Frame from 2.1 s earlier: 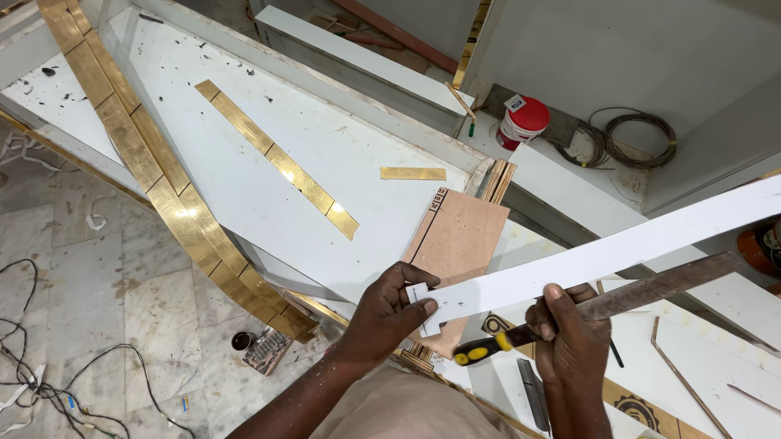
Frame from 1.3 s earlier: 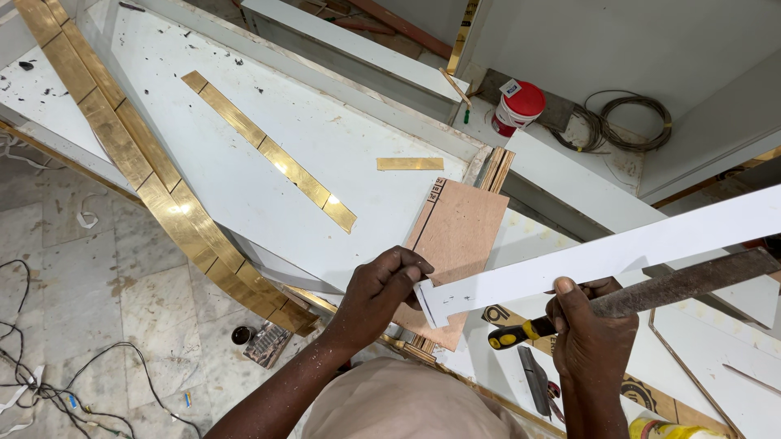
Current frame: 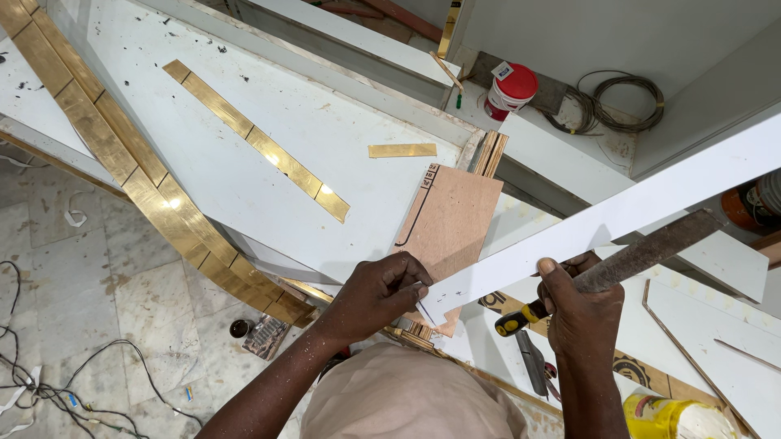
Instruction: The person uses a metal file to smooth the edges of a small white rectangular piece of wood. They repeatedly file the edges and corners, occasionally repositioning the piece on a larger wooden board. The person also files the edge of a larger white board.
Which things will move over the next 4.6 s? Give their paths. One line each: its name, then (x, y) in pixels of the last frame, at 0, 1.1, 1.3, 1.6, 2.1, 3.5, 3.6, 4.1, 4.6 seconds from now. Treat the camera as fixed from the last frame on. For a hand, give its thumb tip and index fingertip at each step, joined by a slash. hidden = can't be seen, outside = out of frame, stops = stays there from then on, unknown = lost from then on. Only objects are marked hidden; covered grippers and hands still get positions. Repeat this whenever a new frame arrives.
metal file with black and yellow handle: (607, 273) (574, 268) (586, 273) (585, 276) (538, 284) (535, 282) (534, 289) (545, 313) (558, 308)
long white and marble-patterned laminate strip: (592, 227) (560, 247) (594, 238) (592, 240) (526, 239) (505, 248) (503, 245) (512, 242) (517, 247)
left hand: (424, 291)/(421, 291) (451, 326)/(462, 278) (446, 312)/(441, 271) (442, 293)/(442, 279) (427, 218)/(431, 216) (513, 231)/(512, 223) (512, 223)/(509, 218) (515, 214)/(515, 208) (521, 220)/(522, 214)
right hand: (543, 266)/(554, 271) (538, 251)/(536, 237) (553, 252)/(552, 245) (551, 254)/(553, 251) (524, 273)/(526, 276) (541, 268)/(547, 215) (544, 278)/(546, 224) (551, 292)/(544, 243) (570, 293)/(555, 247)

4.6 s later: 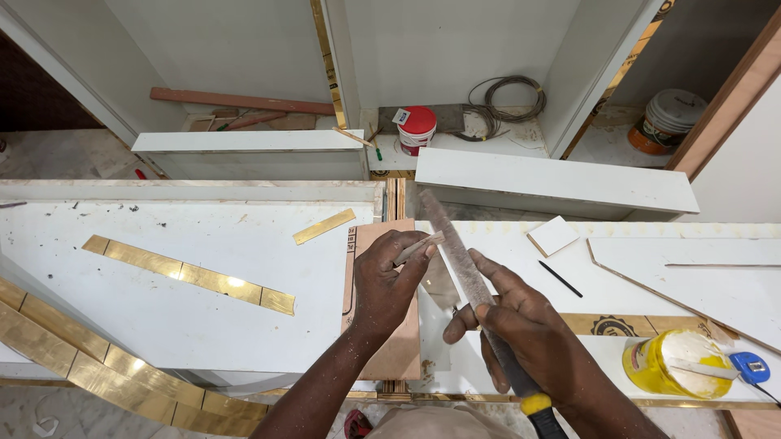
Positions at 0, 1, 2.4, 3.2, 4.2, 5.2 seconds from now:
metal file with black and yellow handle: (486, 315) (485, 306) (488, 315) (479, 301) (483, 310) (477, 299)
long white and marble-patterned laminate strip: (436, 276) (454, 291) (442, 277) (436, 261) (434, 251) (443, 266)
left hand: (426, 252)/(427, 245) (445, 265)/(448, 258) (436, 247)/(436, 243) (427, 231)/(427, 228) (427, 229)/(426, 226) (444, 249)/(442, 245)
right hand: (482, 300)/(466, 261) (478, 271)/(465, 240) (479, 280)/(466, 243) (477, 280)/(464, 241) (485, 294)/(465, 247) (470, 269)/(464, 228)

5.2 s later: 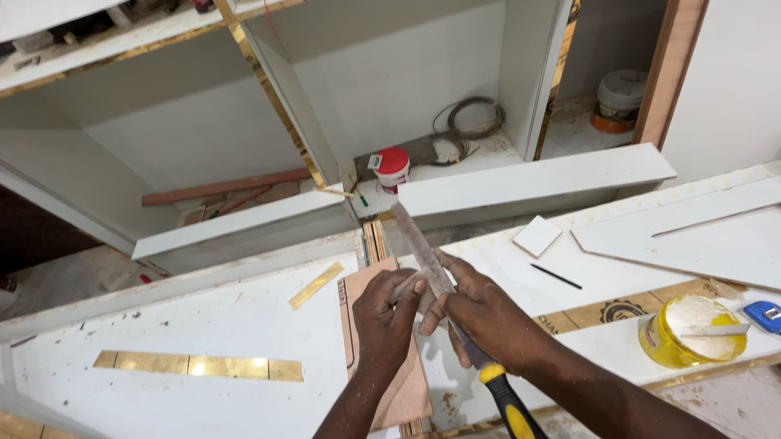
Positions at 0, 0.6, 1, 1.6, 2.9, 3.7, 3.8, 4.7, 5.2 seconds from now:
metal file with black and yellow handle: (459, 324) (463, 340) (471, 332) (466, 318) (474, 337) (483, 327) (489, 336) (564, 340) (561, 383)
long white and marble-patterned laminate strip: (423, 299) (419, 297) (420, 291) (431, 300) (427, 292) (452, 314) (440, 318) (544, 391) outside
left hand: (419, 283)/(418, 278) (409, 275)/(409, 276) (405, 270)/(404, 266) (424, 281)/(421, 276) (420, 273)/(420, 268) (443, 296)/(444, 289) (418, 294)/(418, 282) (510, 349)/(502, 331) outside
right hand: (442, 297)/(433, 258) (448, 310)/(437, 268) (458, 311)/(441, 270) (447, 292)/(435, 250) (461, 313)/(447, 269) (463, 296)/(451, 259) (464, 300)/(460, 267) (540, 363)/(549, 359) (529, 395)/(536, 395)

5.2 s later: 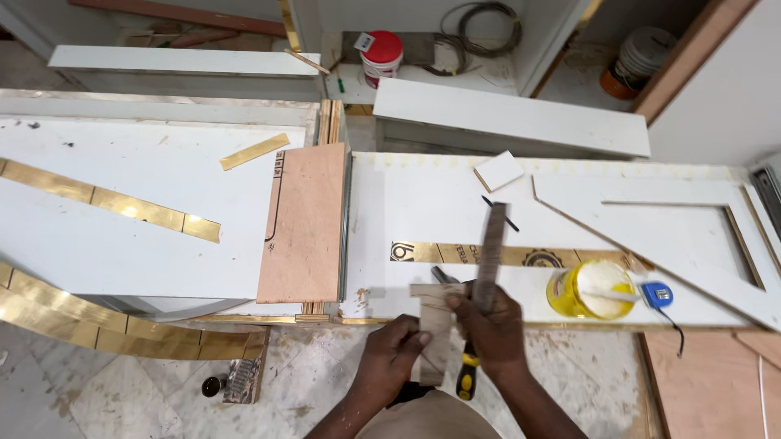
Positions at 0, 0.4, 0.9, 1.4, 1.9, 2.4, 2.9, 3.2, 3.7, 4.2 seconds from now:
metal file with black and yellow handle: (482, 299) (457, 352) (450, 387) (455, 333) (462, 225) (426, 174) (357, 165) (372, 249) (373, 270) (374, 278)
long white and marble-patterned laminate strip: (433, 348) (383, 394) outside (369, 391) (376, 285) (323, 244) (257, 205) (281, 228) (318, 244) (314, 250)
left hand: (426, 338)/(419, 343) (379, 374)/(375, 385) (371, 417)/(368, 427) (367, 370)/(363, 376) (376, 265)/(371, 273) (331, 208)/(340, 219) (268, 175)/(268, 182) (301, 179)/(296, 182) (330, 174)/(322, 166) (330, 186)/(324, 168)
right hand: (450, 301)/(457, 302) (432, 341)/(433, 335) (425, 376)/(429, 365) (428, 323)/(431, 318) (433, 216)/(435, 210) (392, 172)/(405, 170) (336, 150)/(351, 135) (363, 213)/(378, 192) (344, 230)/(375, 222) (351, 244)/(375, 239)

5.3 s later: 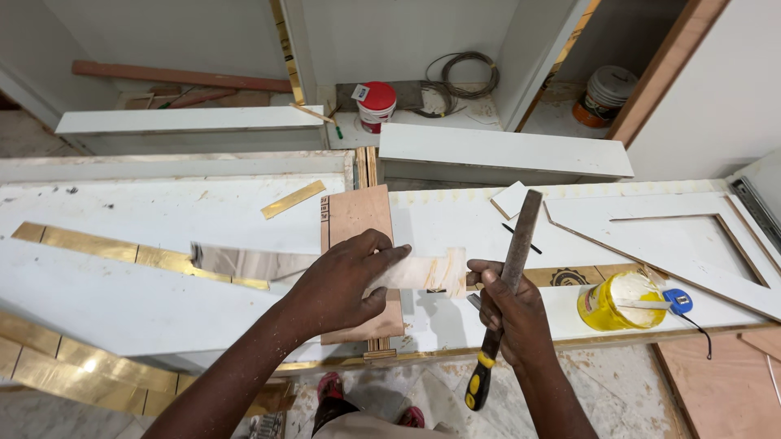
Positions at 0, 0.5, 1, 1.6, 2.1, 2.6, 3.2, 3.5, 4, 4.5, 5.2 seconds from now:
metal file with black and yellow handle: (504, 296) (471, 264) (434, 275) (443, 358) (459, 347) (469, 325) (464, 313) (443, 282) (433, 273) (435, 282) (473, 306)
long white and marble-patterned laminate strip: (320, 270) (322, 184) (375, 191) (390, 216) (391, 211) (389, 204) (394, 200) (396, 204) (401, 200) (388, 198) (386, 198)
left hand: (378, 297)/(404, 250) (350, 238)/(379, 200) (382, 244)/(388, 234) (387, 288)/(383, 250) (398, 295)/(394, 261) (404, 295)/(391, 258) (402, 296)/(392, 260) (406, 298)/(381, 251) (407, 306)/(386, 250) (404, 301)/(390, 253) (402, 298)/(387, 256)
right hand: (489, 277)/(474, 272) (440, 254)/(442, 249) (404, 267)/(422, 246) (423, 321)/(427, 297) (424, 304)/(425, 295) (423, 279)/(423, 288) (416, 270)/(422, 273) (415, 251)/(424, 239) (406, 251)/(420, 230) (401, 251)/(410, 233) (423, 270)/(427, 277)

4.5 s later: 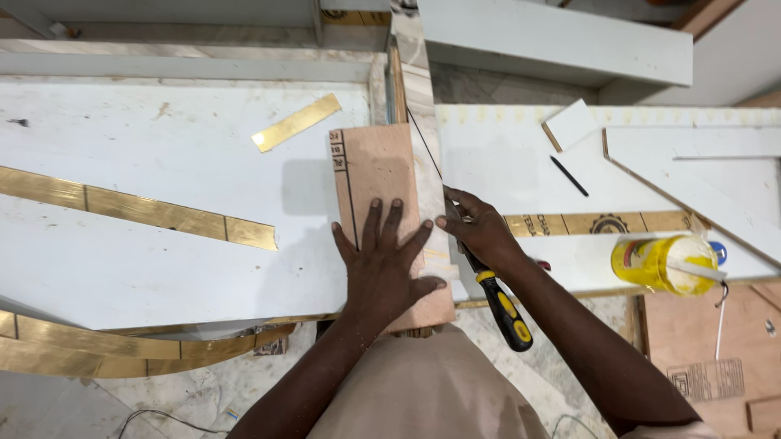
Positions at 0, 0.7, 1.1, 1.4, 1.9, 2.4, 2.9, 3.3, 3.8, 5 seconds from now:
metal file with black and yellow handle: (476, 262) (538, 317) (532, 299) (507, 283) (526, 271) (520, 279) (512, 276) (514, 276) (511, 289) (437, 313)
long white and marble-patterned laminate strip: (423, 146) (421, 146) (421, 142) (419, 145) (420, 144) (419, 142) (417, 142) (419, 141) (421, 143) (383, 183)
left hand: (440, 289)/(425, 227) (437, 284)/(420, 228) (441, 281)/(421, 228) (442, 280)/(420, 228) (440, 283)/(421, 229) (441, 282)/(421, 228) (441, 282)/(419, 227) (442, 283)/(420, 225) (433, 282)/(424, 222) (391, 258)/(354, 215)
right hand: (438, 222)/(445, 191) (475, 263)/(470, 259) (466, 254)/(464, 264) (460, 249)/(452, 266) (474, 247)/(469, 265) (466, 246)/(461, 261) (458, 246)/(454, 260) (461, 237)/(457, 246) (466, 254)/(468, 261) (415, 318)/(413, 297)

